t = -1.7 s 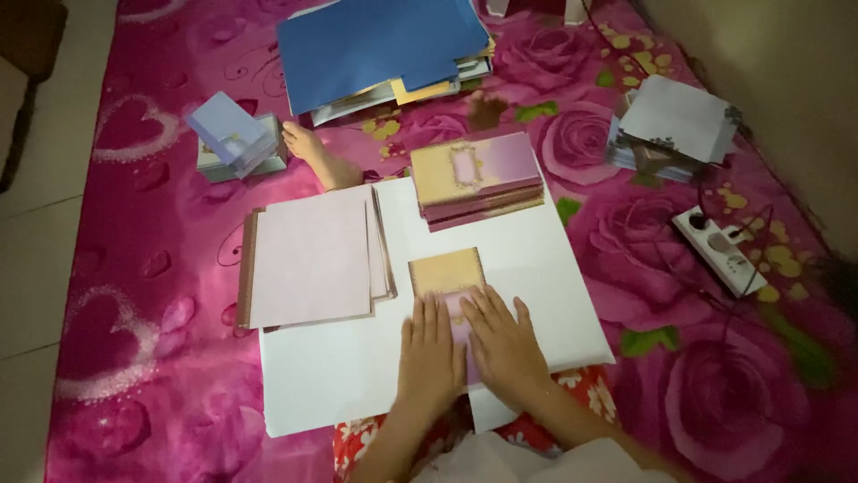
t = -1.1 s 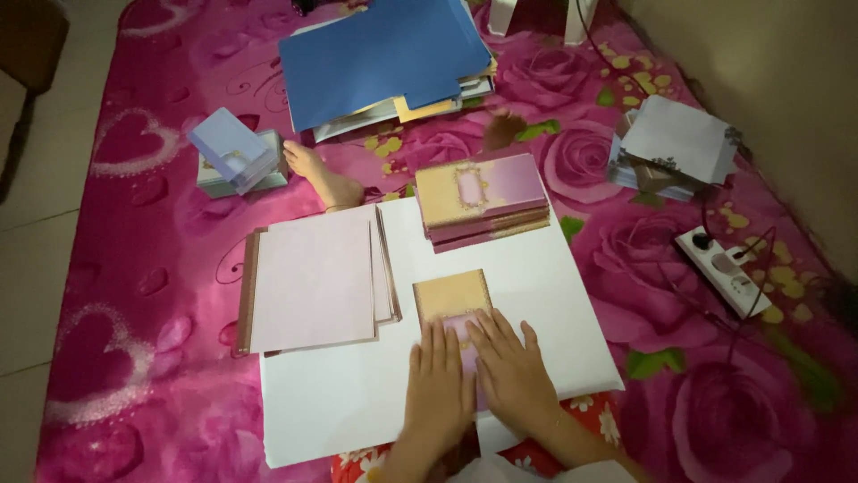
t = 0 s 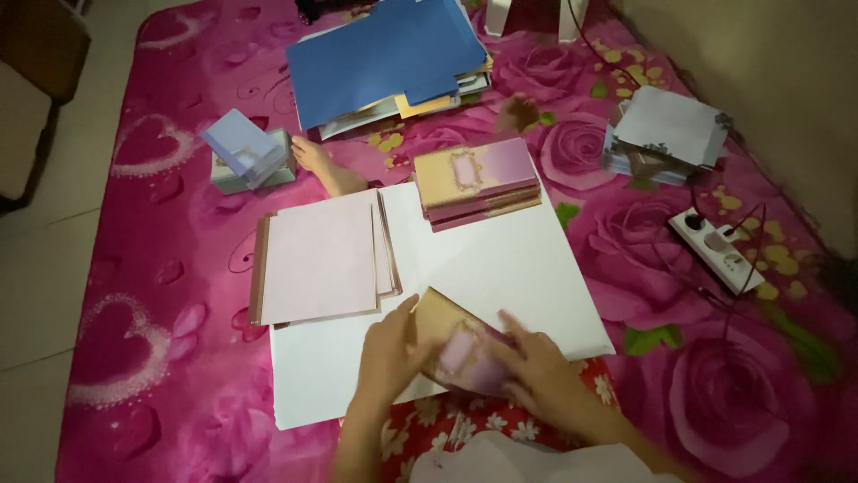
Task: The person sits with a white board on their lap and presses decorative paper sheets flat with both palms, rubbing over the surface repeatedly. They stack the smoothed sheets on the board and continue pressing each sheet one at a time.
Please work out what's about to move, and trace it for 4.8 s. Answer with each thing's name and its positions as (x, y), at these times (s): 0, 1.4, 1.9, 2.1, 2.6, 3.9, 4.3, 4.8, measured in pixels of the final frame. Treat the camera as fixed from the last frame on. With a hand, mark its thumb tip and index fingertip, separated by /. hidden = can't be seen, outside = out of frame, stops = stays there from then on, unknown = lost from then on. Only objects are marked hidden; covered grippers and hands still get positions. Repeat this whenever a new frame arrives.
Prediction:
yellow and purple folded card: (460, 346) (474, 167) stops
yellow and purple folded card: (316, 262) (316, 262) (316, 262) (316, 262) (329, 283) (460, 295) stops
left hand: (438, 345)/(414, 297) (349, 238)/(300, 223) (284, 315)/(248, 318) (290, 317)/(248, 322) (329, 317)/(320, 306) (465, 316)/(439, 286) stops
right hand: (508, 389)/(485, 336) (524, 163)/(539, 137) (501, 225)/(502, 214) (487, 253)/(478, 248) (476, 258)/(466, 251) (481, 342)/(474, 310) (465, 272)/(459, 248) (468, 298)/(461, 268)

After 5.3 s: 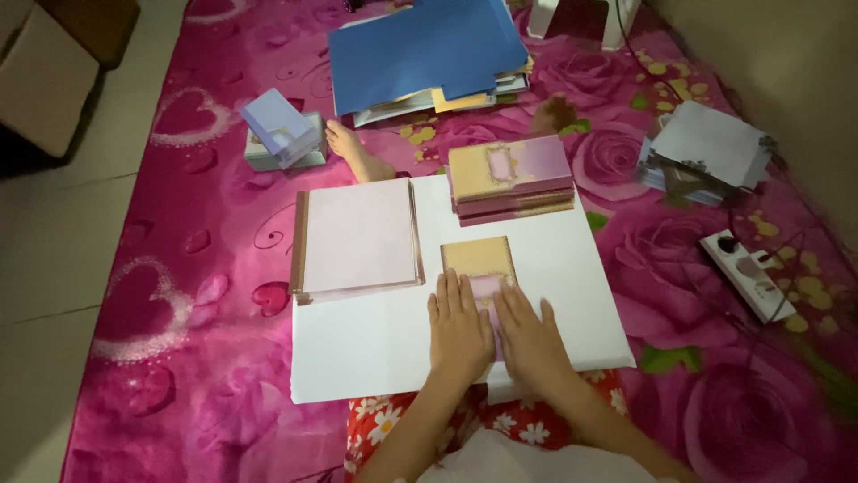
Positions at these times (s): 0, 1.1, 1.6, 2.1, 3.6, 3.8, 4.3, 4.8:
right hand: (503, 328)/(497, 295) (501, 332)/(497, 298) (484, 279)/(484, 253) (491, 284)/(488, 256) (492, 306)/(491, 273) (500, 338)/(495, 304) (494, 319)/(491, 285) (489, 274)/(489, 249)

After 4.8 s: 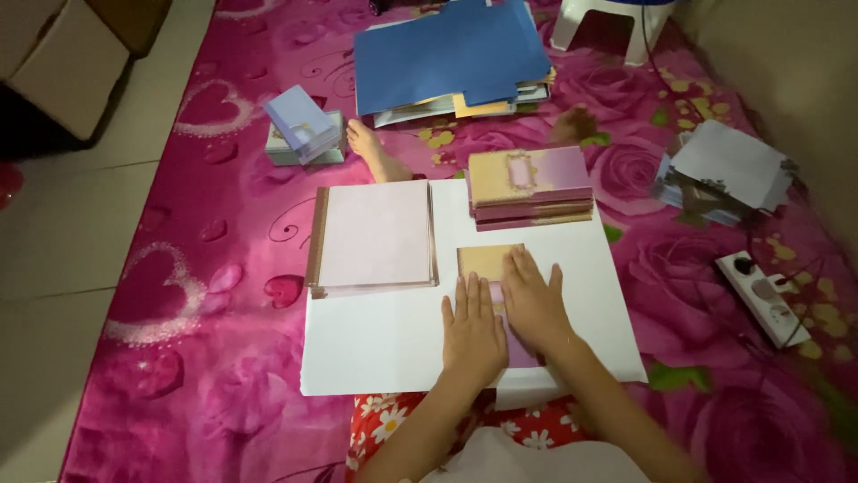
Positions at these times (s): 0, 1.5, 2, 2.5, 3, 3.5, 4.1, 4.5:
left hand: (498, 318)/(484, 285) (501, 320)/(483, 282) (503, 331)/(484, 294) (501, 319)/(480, 281) (503, 286)/(478, 253) (498, 276)/(474, 242) (499, 293)/(473, 257) (502, 341)/(480, 303)
right hand: (506, 281)/(507, 256) (511, 328)/(515, 291) stops

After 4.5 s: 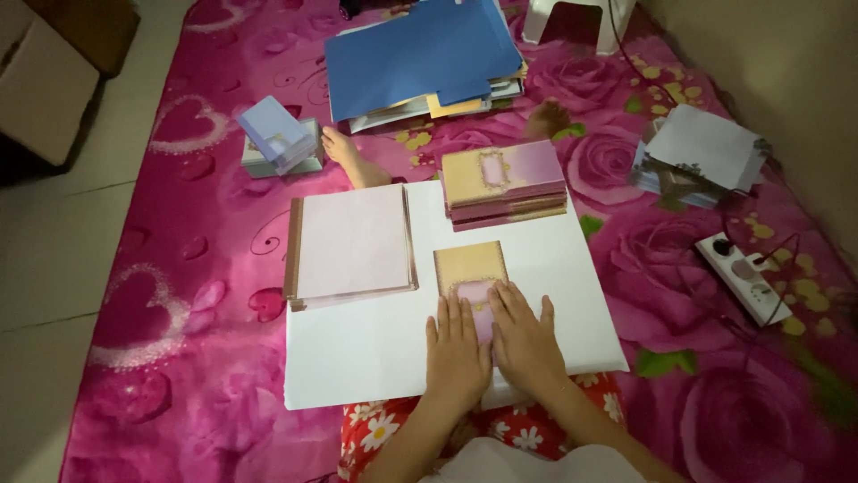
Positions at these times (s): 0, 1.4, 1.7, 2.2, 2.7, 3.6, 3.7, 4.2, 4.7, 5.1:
left hand: (485, 342)/(462, 304) (479, 294)/(451, 261) (488, 332)/(468, 295) (482, 310)/(457, 275) (478, 286)/(454, 253) (480, 327)/(456, 288) (488, 352)/(463, 317) (480, 281)/(454, 249) (488, 332)/(465, 295) (482, 311)/(457, 277)

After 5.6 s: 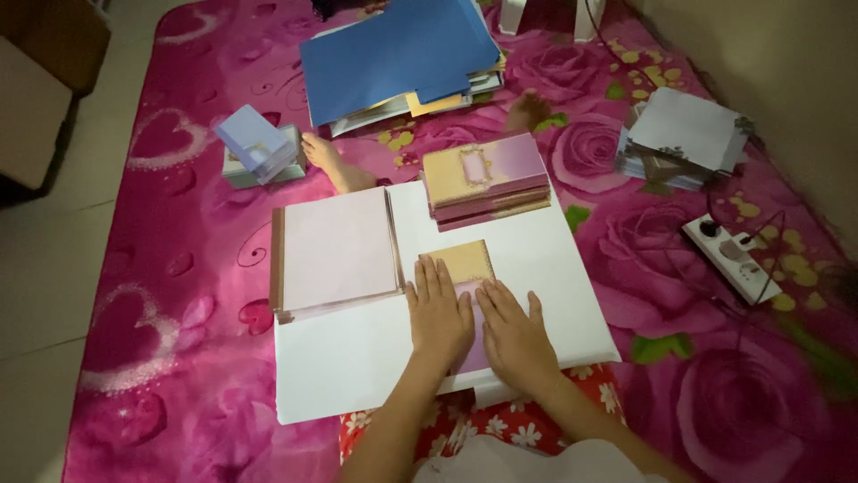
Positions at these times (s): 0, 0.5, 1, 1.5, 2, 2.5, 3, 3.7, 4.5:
yellow and purple folded card: (464, 302) (462, 302) (462, 303) (465, 306) (461, 308) (461, 307) (459, 322) (453, 248) (485, 155)
left hand: (466, 293)/(439, 264) (474, 300)/(465, 267) (465, 293)/(451, 263) (474, 319)/(465, 285) (468, 320)/(450, 286) (465, 326)/(434, 281) (441, 322)/(402, 285) (423, 260)/(408, 255) (455, 188)/(426, 167)
right hand: (489, 323)/(478, 292) (488, 324)/(478, 292) (489, 324)/(478, 293) (478, 319)/(472, 290) (477, 318)/(479, 287) (473, 322)/(478, 289) (447, 383)/(453, 314) (490, 292)/(521, 252) (523, 164)/(544, 136)

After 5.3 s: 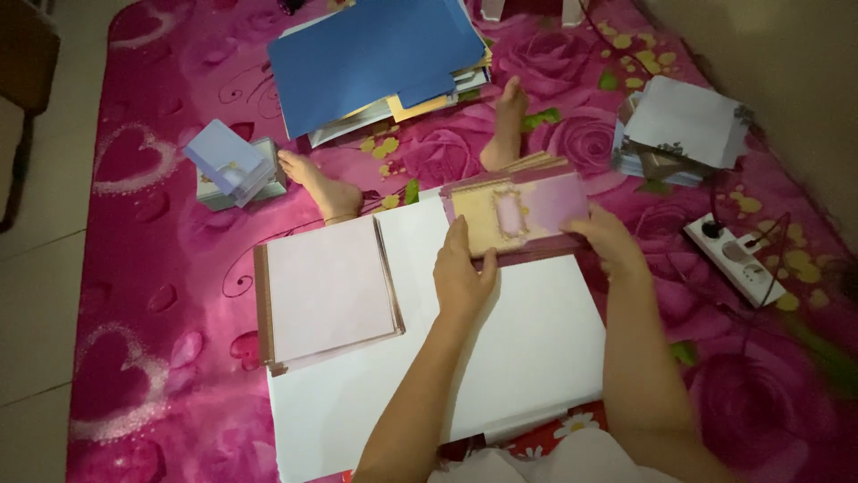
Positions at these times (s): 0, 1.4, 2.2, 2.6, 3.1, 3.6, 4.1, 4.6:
yellow and purple folded card: (517, 213) hidden hidden hidden (506, 350) (328, 395) outside (225, 441)
stack of yellow and purple cards: (516, 213) (508, 333) (495, 334) (511, 329) (508, 322) (341, 375) (186, 464) (239, 428)
left hand: (493, 254)/(460, 220) (463, 365)/(436, 315) (466, 362)/(436, 316) (468, 365)/(446, 327) (464, 375)/(444, 340) (309, 440)/(299, 420) outside (247, 441)/(235, 458)
right hand: (558, 230)/(561, 204) (549, 362)/(562, 300) (494, 323)/(494, 273) (626, 298)/(548, 264) (621, 284)/(576, 277) (416, 302)/(372, 326) (177, 477)/(183, 460) (151, 434)/(190, 416)

